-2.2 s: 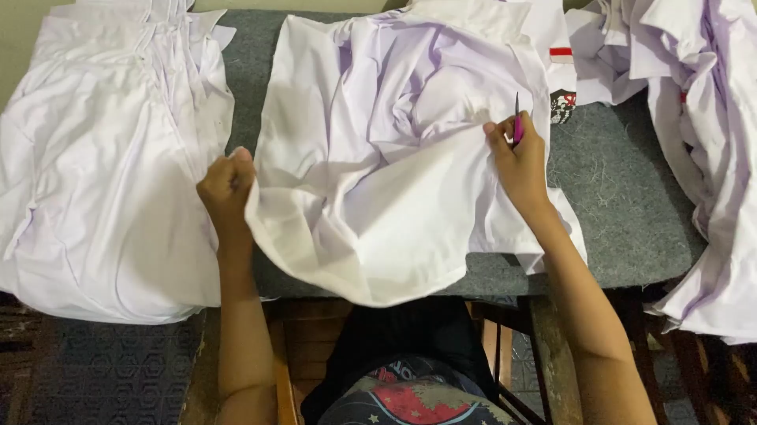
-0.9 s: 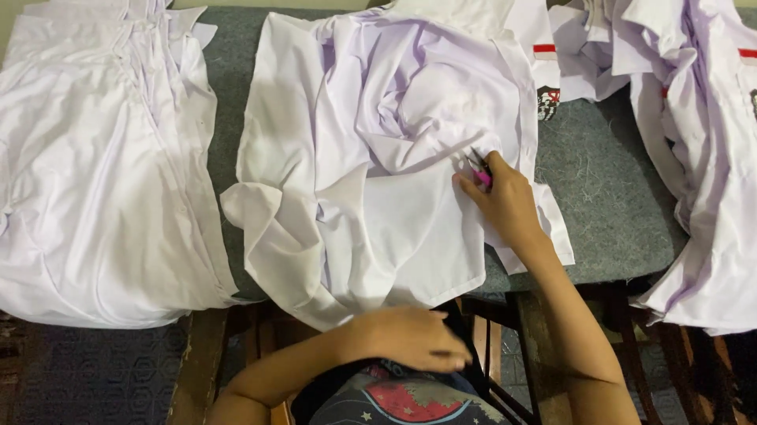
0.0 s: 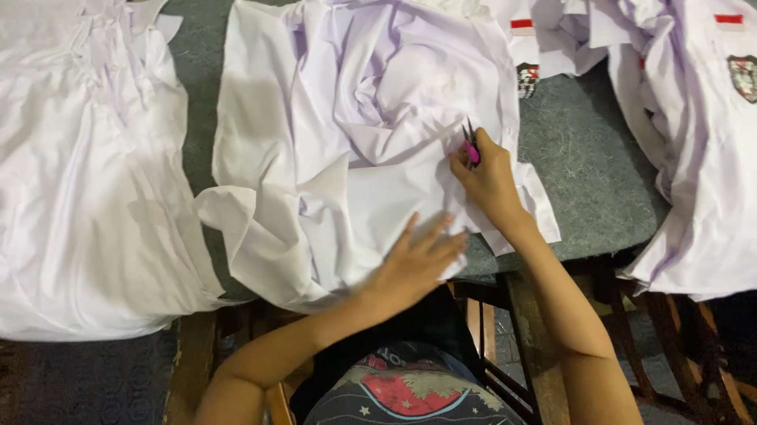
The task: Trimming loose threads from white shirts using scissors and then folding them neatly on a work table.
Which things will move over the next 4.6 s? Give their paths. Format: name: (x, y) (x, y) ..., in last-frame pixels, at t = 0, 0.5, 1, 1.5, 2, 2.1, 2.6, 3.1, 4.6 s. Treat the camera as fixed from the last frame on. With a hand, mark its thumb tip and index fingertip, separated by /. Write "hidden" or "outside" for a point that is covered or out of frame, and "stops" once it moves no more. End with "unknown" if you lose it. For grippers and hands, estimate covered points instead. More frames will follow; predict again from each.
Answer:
pink and black thread snips: (472, 149) (444, 134) (458, 124) (454, 139) (455, 144) (455, 157) (416, 206) (408, 212) (407, 208)
left hand: (439, 278)/(464, 245) (411, 289)/(430, 254) (406, 260)/(424, 222) (365, 217)/(378, 184) (383, 215)/(384, 208) (384, 212)/(385, 205) (379, 206)/(376, 204) (382, 203)/(376, 200) (381, 197)/(376, 195)
right hand: (452, 161)/(468, 157) (432, 142)/(445, 141) (436, 130)/(450, 131) (416, 153)/(439, 142) (419, 149)/(442, 149) (424, 155)/(440, 145) (405, 216)/(410, 202) (399, 223)/(406, 212) (398, 220)/(404, 212)

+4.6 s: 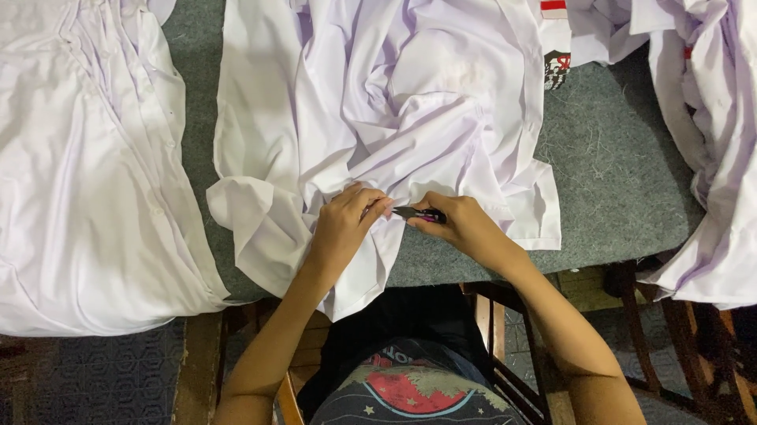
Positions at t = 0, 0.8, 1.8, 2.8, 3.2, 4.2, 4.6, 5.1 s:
white shirt with crest badge: (376, 142) (375, 143) (381, 140) (380, 147) (392, 146) (399, 120) (411, 104) (408, 112)
pink and black thread snips: (421, 214) (427, 212) (543, 178) (573, 153) hidden hidden hidden hidden
left hand: (394, 200)/(388, 198) (391, 200)/(383, 198) (445, 315)/(460, 279) (415, 264)/(425, 231) (425, 279)/(438, 233) (257, 150)/(251, 149) (249, 133)/(234, 107) (167, 159)/(162, 145)
right hand: (411, 226)/(418, 218) (416, 223)/(423, 218) (518, 188)/(533, 162) (533, 196)/(558, 184) (616, 148)/(628, 146) (562, 97)/(574, 71) (580, 108)/(583, 68) (453, 228)/(427, 203)

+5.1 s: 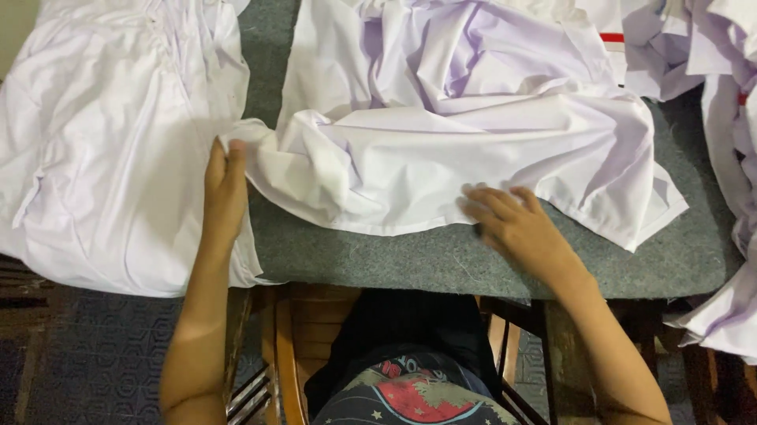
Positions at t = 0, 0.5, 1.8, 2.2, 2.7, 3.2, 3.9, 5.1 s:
white shirt with crest badge: (461, 120) (447, 143) (424, 149) (424, 152) stops
left hand: (235, 136)/(229, 123) (222, 205)/(218, 181) (243, 272)/(232, 223) (228, 264)/(219, 254) (302, 207)/(287, 171) (341, 209)/(354, 177) (335, 200)/(351, 174) (360, 231)/(350, 229)
right hand: (486, 239)/(464, 211) (539, 247)/(529, 251) (356, 298)/(373, 292) (395, 223)/(390, 221) (379, 222)/(370, 194) (351, 247)/(352, 224) (371, 210)/(373, 208) (403, 214)/(408, 216)

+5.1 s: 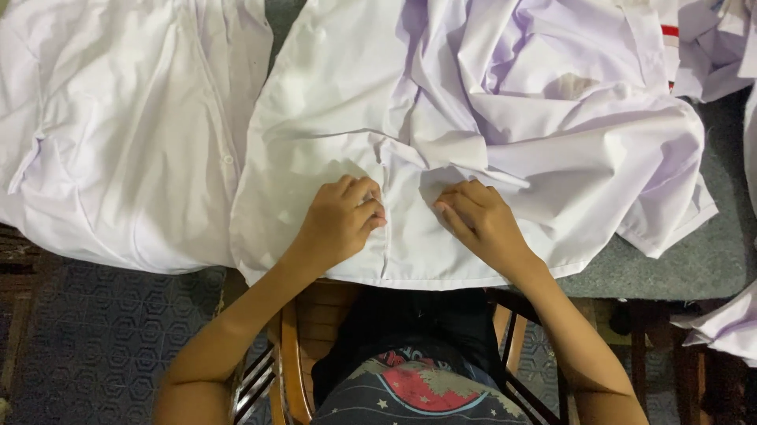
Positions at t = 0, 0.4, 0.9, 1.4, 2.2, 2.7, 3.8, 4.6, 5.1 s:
white shirt with crest badge: (467, 142) (469, 140) (473, 137) (458, 118) (478, 132) (436, 136) (461, 137) stops
pink and black thread snips: hidden hidden hidden (671, 195) (639, 185) (534, 213) (411, 191) (438, 201) (422, 195)
left hand: (384, 219)/(374, 216) (367, 198)/(362, 206) (491, 217)/(518, 212) (620, 212)/(623, 205) (578, 234)/(589, 227) (390, 180)/(401, 177) (367, 201)/(358, 204) (380, 200)/(380, 194) (382, 194)/(375, 187)
right hand: (436, 205)/(439, 207) (488, 213)/(485, 215) (640, 205)/(674, 194) (710, 179)/(712, 191) (631, 191)/(661, 186) (516, 229)/(529, 199) (400, 217)/(417, 198) (425, 214)/(429, 192) (411, 201)/(415, 188)

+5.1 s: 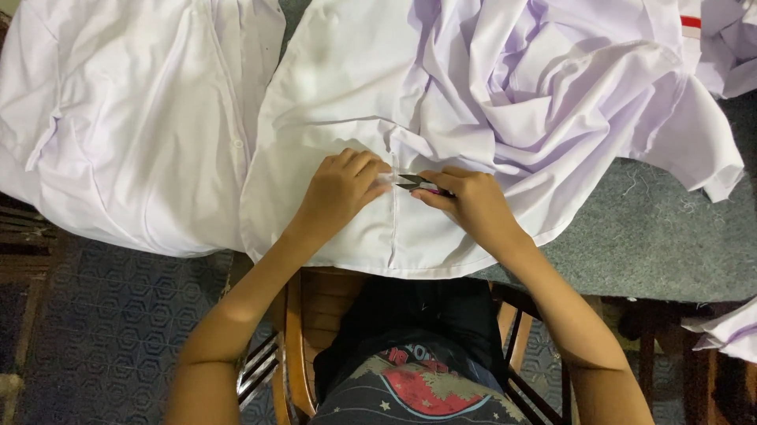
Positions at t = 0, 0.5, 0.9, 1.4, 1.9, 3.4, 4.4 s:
pink and black thread snips: (426, 185) (420, 185) (417, 185) (436, 189) (435, 204) (427, 206) (634, 217)
left hand: (386, 184)/(379, 177) (386, 180)/(380, 175) (387, 180)/(378, 176) (382, 186)/(368, 195) (391, 213)/(386, 206) (391, 206)/(390, 199) (424, 285)/(418, 224)
right hand: (414, 191)/(419, 178) (412, 192)/(416, 181) (406, 192)/(410, 184) (423, 196)/(425, 182) (428, 215)/(427, 199) (417, 214)/(417, 204) (623, 206)/(628, 193)

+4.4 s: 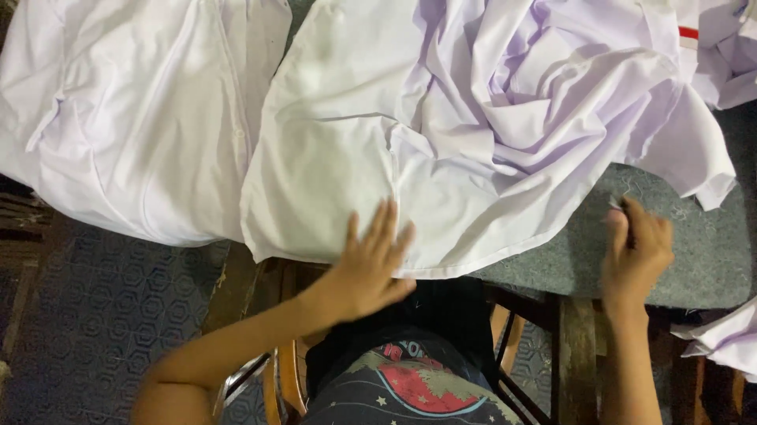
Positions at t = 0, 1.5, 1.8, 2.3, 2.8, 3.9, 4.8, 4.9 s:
white shirt with crest badge: (461, 130) (470, 147) (516, 147) (528, 154) (495, 155) (464, 171) (577, 137) (556, 164)
pink and black thread snips: (625, 220) outside outside outside outside outside hidden hidden
left hand: (417, 281)/(414, 221) (308, 107)/(275, 71) (411, 176)/(401, 140) (466, 282)/(487, 257) (398, 135)/(399, 132) (437, 100)/(396, 35) (466, 74)/(405, 30) (465, 113)/(421, 65)
right hand: (615, 211)/(621, 199) (578, 246)/(582, 225) (518, 294)/(504, 273) (547, 281)/(524, 275) (642, 145)/(654, 140) (430, 227)/(441, 171) (745, 151)/(752, 97) (698, 198)/(656, 126)

